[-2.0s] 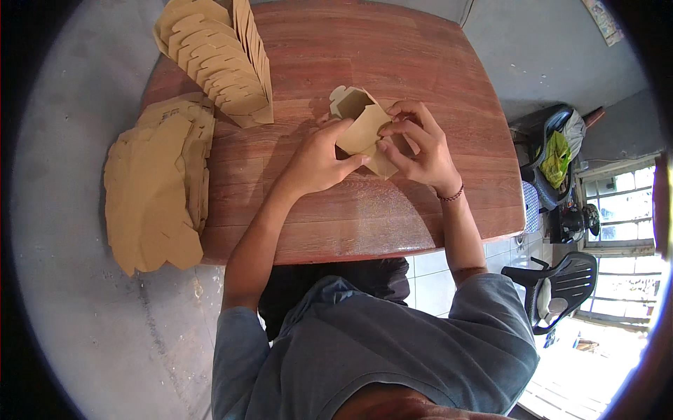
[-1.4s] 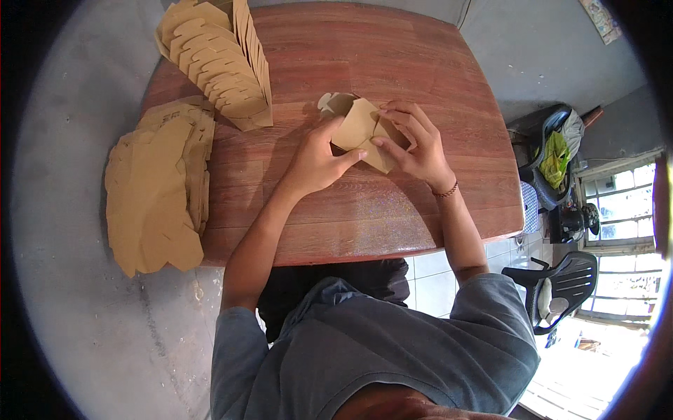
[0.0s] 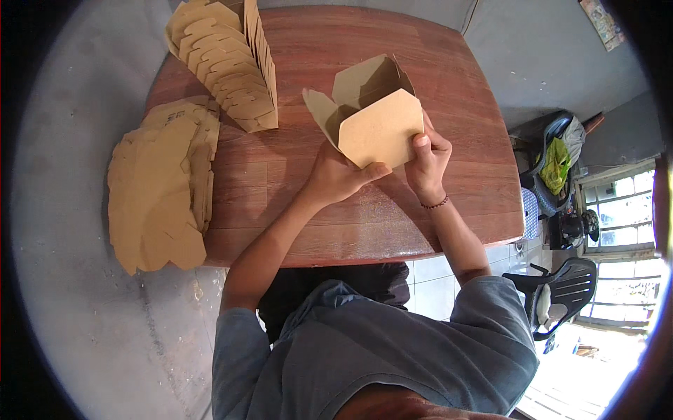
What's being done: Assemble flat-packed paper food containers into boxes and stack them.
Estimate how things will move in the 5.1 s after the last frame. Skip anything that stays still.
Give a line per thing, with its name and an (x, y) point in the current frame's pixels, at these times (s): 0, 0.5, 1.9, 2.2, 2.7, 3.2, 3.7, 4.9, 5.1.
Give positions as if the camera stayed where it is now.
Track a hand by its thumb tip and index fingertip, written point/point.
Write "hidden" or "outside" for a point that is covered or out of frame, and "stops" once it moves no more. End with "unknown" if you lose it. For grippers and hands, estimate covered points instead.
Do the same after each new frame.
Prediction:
brown paper food box: (370, 115) (370, 117) (361, 68) outside outside outside outside outside outside
stack of nested brown paper boxes: (228, 65) (228, 65) (228, 65) (228, 65) (242, 48) (245, 47) (247, 46) (233, 49) (233, 49)
left hand: (392, 171)/(374, 122) (381, 168)/(375, 143) (360, 128)/(307, 92) (320, 101)/(248, 88) (293, 97)/(215, 86) (290, 94)/(218, 85) stops
right hand: (415, 135)/(407, 105) (411, 141)/(406, 107) (387, 100)/(386, 88) unknown

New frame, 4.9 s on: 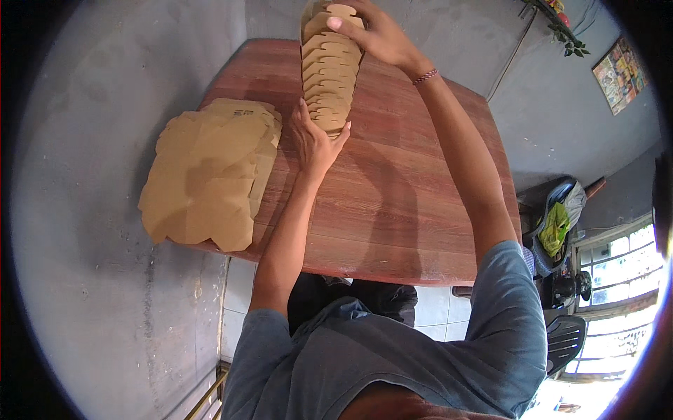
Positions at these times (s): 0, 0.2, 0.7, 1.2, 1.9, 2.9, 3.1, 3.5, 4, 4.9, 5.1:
brown paper food box: (328, 15) (326, 14) (331, 12) (324, 11) (342, 13) (346, 14) (343, 14) (321, 14) (328, 14) (337, 14) (332, 10)
left hand: (350, 125)/(301, 99) (351, 125)/(303, 99) (349, 116)/(294, 87) (297, 43)/(301, 34) (301, 51)/(311, 50) (305, 20)/(320, 4) (301, 23)/(315, 10) (272, 77)/(290, 65) (304, 116)/(303, 107) (346, 89)/(296, 50) (335, 101)/(281, 69)
right hand: (328, 23)/(331, 1) (323, 18)/(329, 4) (372, 40)/(394, 4) (305, 101)/(348, 41) (322, 92)/(357, 43) (331, 75)/(374, 21) (332, 79)/(381, 27) (322, 134)/(359, 74) (321, 133)/(353, 84) (318, 139)/(349, 84) (315, 127)/(348, 76)

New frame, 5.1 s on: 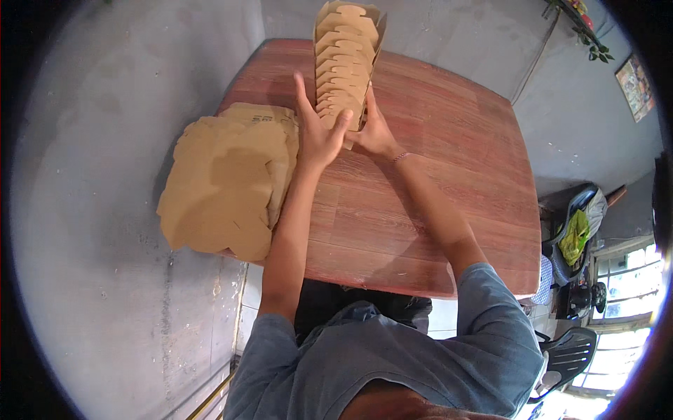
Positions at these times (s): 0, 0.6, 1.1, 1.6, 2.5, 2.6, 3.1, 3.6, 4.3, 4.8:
stack of nested brown paper boxes: (345, 71) (308, 24) (266, 28) (272, 21) (267, 16) (272, 13) (269, 20) stops
flat brown paper box blank: (221, 187) (221, 187) (221, 187) (221, 187) (221, 187) (221, 187) (221, 187) (221, 187) (225, 179) (404, 165)
left hand: (355, 112)/(298, 76) (366, 259)/(366, 232) (366, 269)/(365, 250) (368, 276)/(369, 257) (363, 264)/(373, 259) (367, 272)/(368, 250) (363, 253)/(359, 232) (272, 254)/(262, 227) (243, 253)/(248, 236) (387, 240)/(392, 232)
right hand: (335, 134)/(370, 81) (303, 61)/(337, 35) (265, 46)/(287, 24) (271, 40)/(287, 20) (268, 42)/(282, 39) (276, 40)/(291, 34) (308, 105)/(303, 95) (424, 183)/(424, 165) (421, 190)/(422, 172) (482, 159)/(458, 147)

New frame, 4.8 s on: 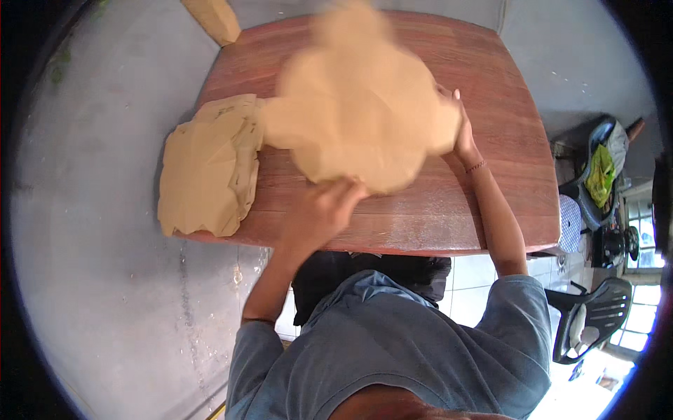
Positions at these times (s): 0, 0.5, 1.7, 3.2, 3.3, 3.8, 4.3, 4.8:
flat brown paper box blank: (360, 115) (384, 157) (382, 163) stops
flat brown paper box blank: (200, 176) (200, 176) (200, 176) (194, 177) (193, 177) (140, 165) (378, 159) (383, 159)
left hand: (354, 198)/(356, 188) (388, 225)/(381, 215) (244, 228)/(225, 206) (232, 217)/(224, 208) (228, 216)/(222, 207) (108, 201)/(107, 195) (385, 229)/(389, 221) (386, 228)/(397, 218)
right hand: (457, 91)/(430, 84) (392, 159)/(393, 125) (385, 164)/(385, 131) unknown

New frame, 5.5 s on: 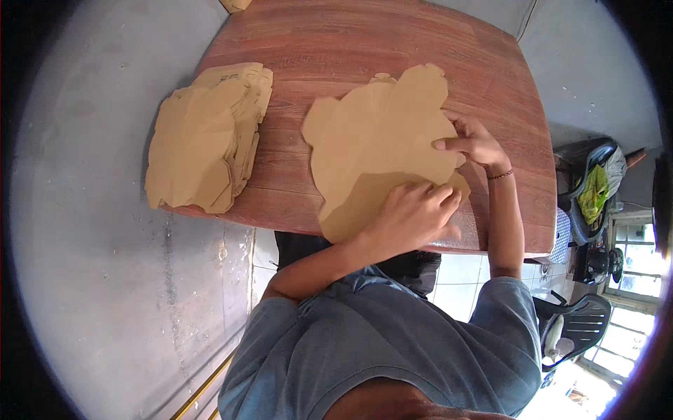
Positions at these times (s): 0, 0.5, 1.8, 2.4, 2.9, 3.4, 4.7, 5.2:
flat brown paper box blank: (383, 153) (413, 158) (400, 157) (400, 157) (400, 157) (400, 157) (400, 157) hidden
flat brown paper box blank: hidden hidden (166, 157) (172, 154) (57, 162) (419, 68) (384, 165) (362, 151)
flat brown paper box blank: hidden hidden hidden hidden (72, 131) (439, 50) (421, 127) (414, 141)
left hand: (455, 227)/(456, 195) (264, 197)/(251, 182) (202, 184)/(202, 175) (216, 190)/(208, 176) (31, 222)/(31, 232) (472, 116)/(477, 87) (337, 151)/(325, 132) (316, 132)/(317, 114)
right hand: (436, 147)/(425, 113) (444, 116)/(428, 95) (425, 116)/(427, 99) (428, 112)/(428, 88) (418, 111)/(423, 81) (418, 147)/(430, 91) (471, 115)/(464, 96) (457, 140)/(458, 133)

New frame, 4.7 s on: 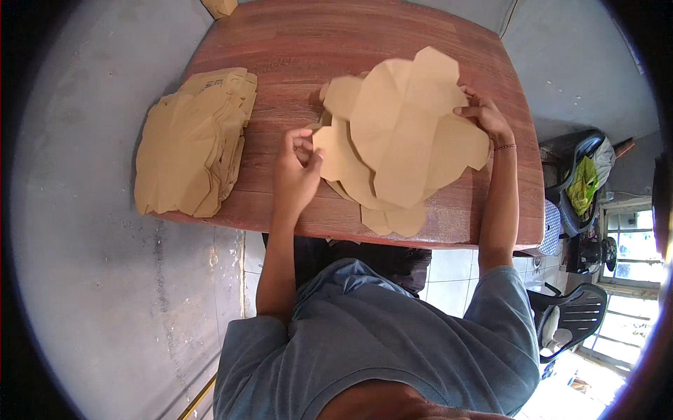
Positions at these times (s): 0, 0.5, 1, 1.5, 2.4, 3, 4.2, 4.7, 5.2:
flat brown paper box blank: (363, 157) (343, 148) (344, 171) (344, 171) hidden hidden hidden hidden hidden
flat brown paper box blank: (405, 126) (398, 140) (389, 128) (379, 149) (374, 153) (374, 153) (374, 153) hidden hidden
flat brown paper box blank: (179, 153) (179, 153) (179, 153) (179, 153) (179, 153) (174, 148) (364, 143) (370, 152) (373, 152)
left hand: (322, 152)/(309, 134) (301, 135)/(301, 116) (304, 129)/(303, 119) (314, 131)/(300, 121) (292, 148)/(270, 123) (199, 193)/(190, 179) (349, 188)/(349, 184) (193, 187)/(178, 177) (215, 206)/(196, 179)
right hand: (454, 112)/(446, 94) (441, 137)/(441, 131) (454, 124)/(444, 112) (434, 128)/(429, 124) (429, 119)/(433, 109) (438, 100)/(438, 93) (419, 118)/(413, 107) (435, 132)/(422, 109) (433, 123)/(432, 103)

